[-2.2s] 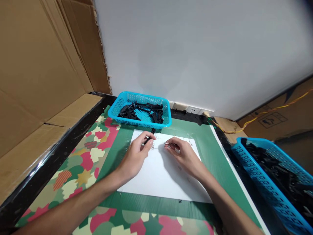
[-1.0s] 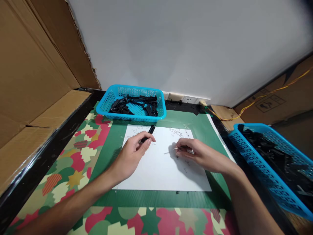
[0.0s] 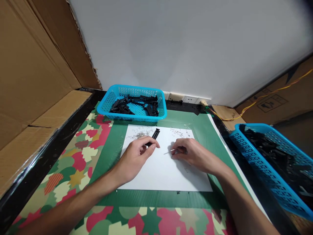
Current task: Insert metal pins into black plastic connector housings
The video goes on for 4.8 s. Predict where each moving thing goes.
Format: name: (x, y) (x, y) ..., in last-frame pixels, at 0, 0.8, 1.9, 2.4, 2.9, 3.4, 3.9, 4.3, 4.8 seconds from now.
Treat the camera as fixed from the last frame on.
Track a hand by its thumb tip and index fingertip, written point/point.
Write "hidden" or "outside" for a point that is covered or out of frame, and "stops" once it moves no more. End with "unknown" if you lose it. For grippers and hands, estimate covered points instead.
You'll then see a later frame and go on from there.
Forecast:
black plastic connector housing: (153, 138) (159, 141) (155, 138) (155, 139) (161, 139) stops
thin metal rod tool: (171, 151) (176, 144) (175, 151) (174, 155) (179, 161) (177, 165) (176, 165) (177, 165) (177, 162)
left hand: (157, 144)/(159, 149) (165, 149)/(166, 153) (157, 150)/(159, 153) (158, 150)/(162, 151) (160, 150)/(155, 125) (159, 153)/(159, 129) (161, 152)/(160, 129) (161, 151)/(160, 131) (160, 148)/(161, 132)
right hand: (174, 155)/(173, 156) (166, 146)/(168, 148) (164, 147)/(164, 150) (166, 150)/(165, 151) (171, 148)/(168, 151) (168, 152)/(164, 154) (168, 151)/(163, 154) (167, 153)/(162, 156) (168, 150)/(163, 146)

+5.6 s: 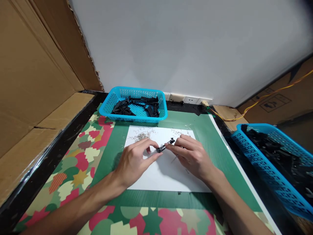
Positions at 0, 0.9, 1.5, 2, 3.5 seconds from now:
black plastic connector housing: (165, 145) (158, 153) (156, 154) (157, 155) (167, 142)
thin metal rod tool: (178, 159) (168, 139) (164, 142) (165, 138) (186, 133)
left hand: (160, 153)/(158, 148) (156, 155)/(157, 156) (157, 154)/(155, 159) (157, 155)/(158, 157) (157, 149)/(157, 143)
right hand: (174, 146)/(165, 147) (164, 141)/(167, 143) (159, 146)/(162, 148) (156, 144)/(163, 147) (186, 137)/(184, 133)

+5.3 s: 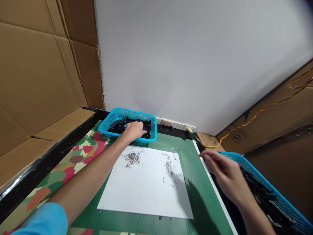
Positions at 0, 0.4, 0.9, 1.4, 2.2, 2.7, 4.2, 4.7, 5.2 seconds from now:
black plastic connector housing: hidden hidden (151, 152) (157, 177) (155, 173) (151, 169) (159, 166) (157, 165) (157, 169)
thin metal rod tool: hidden (166, 168) (165, 168) (167, 166) (165, 164) (168, 164) (164, 177) (161, 176) (164, 175)
left hand: (146, 131)/(142, 129) (141, 126)/(139, 123) (153, 152)/(146, 145) (160, 173)/(160, 174) (157, 170)/(157, 170) (150, 170)/(156, 166) (148, 172)/(157, 170) (147, 171)/(153, 171) (150, 173)/(155, 167)

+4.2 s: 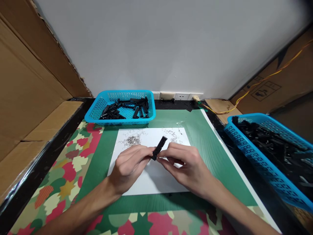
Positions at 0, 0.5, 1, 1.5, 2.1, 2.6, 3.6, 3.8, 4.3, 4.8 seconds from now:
black plastic connector housing: (159, 148) (157, 146) (159, 151) (157, 151) (153, 153) (151, 155) (155, 144) (152, 139) (152, 143) (151, 144)
thin metal rod tool: (166, 159) (163, 159) (167, 156) (166, 153) (156, 143) (165, 138) (182, 128) (176, 143) (170, 150) (174, 148)
left hand: (148, 156)/(156, 154) (147, 155)/(153, 154) (152, 156)/(155, 149) (154, 154)/(154, 152) (151, 155)/(154, 157) (152, 156)/(153, 160) (151, 150)/(150, 148) (149, 145)/(146, 142) (149, 147)/(150, 141) (150, 148)/(155, 145)
right hand: (162, 158)/(156, 161) (161, 159)/(156, 159) (168, 151)/(160, 153) (166, 151)/(159, 151) (153, 142)/(157, 147) (154, 145)/(157, 152) (176, 130)/(175, 135) (174, 142)/(175, 147) (170, 153)/(170, 157) (169, 149)/(169, 152)

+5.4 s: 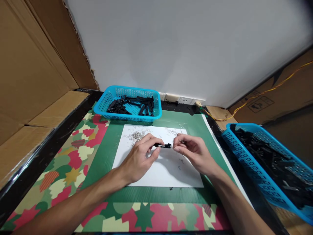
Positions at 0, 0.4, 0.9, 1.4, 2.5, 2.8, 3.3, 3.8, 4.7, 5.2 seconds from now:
black plastic connector housing: (162, 146) (161, 149) (160, 148) (132, 125) (142, 129) (155, 137) (152, 143) (156, 142) (151, 140) (151, 139)
thin metal rod tool: (179, 144) (175, 145) (175, 145) (176, 143) (155, 138) (168, 130) (169, 133) (170, 135) (173, 121) (170, 120)
left hand: (160, 148)/(165, 146) (163, 150)/(165, 151) (162, 149)/(165, 151) (138, 124)/(139, 123) (144, 130)/(147, 132) (154, 142)/(159, 139) (157, 143)/(160, 142) (158, 147)/(159, 142) (153, 143)/(154, 141) (152, 139)/(153, 139)
right hand: (173, 147)/(174, 149) (168, 150)/(168, 151) (168, 146)/(167, 149) (175, 144)/(174, 146) (154, 142)/(155, 144) (163, 135)/(165, 138) (158, 137)/(158, 140) (164, 133)/(163, 136) (170, 122)/(170, 122) (165, 124)/(168, 125)

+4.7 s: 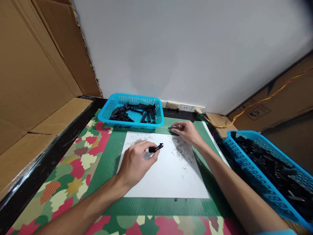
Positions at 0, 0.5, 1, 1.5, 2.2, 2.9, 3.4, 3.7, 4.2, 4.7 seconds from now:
black plastic connector housing: (156, 148) (155, 147) (157, 153) (157, 157) (158, 158) (159, 160) (158, 158) (158, 155) (160, 147) (161, 150)
thin metal rod tool: (175, 128) (173, 127) (182, 158) (178, 165) (177, 168) (172, 168) (172, 167) (174, 166) (178, 152) (177, 144)
left hand: (157, 151)/(158, 149) (157, 147)/(157, 147) (152, 143)/(158, 148) (155, 146)/(160, 153) (157, 147)/(162, 154) (158, 150)/(165, 156) (158, 148)/(163, 153) (157, 146)/(161, 149) (159, 149)/(161, 146) (159, 155)/(162, 151)
right hand: (172, 129)/(173, 129) (169, 131)/(171, 132) (166, 160)/(166, 160) (166, 165)/(163, 169) (165, 167)/(164, 172) (163, 167)/(163, 173) (164, 164)/(163, 169) (164, 163)/(161, 162) (167, 150)/(166, 144) (174, 142)/(171, 145)

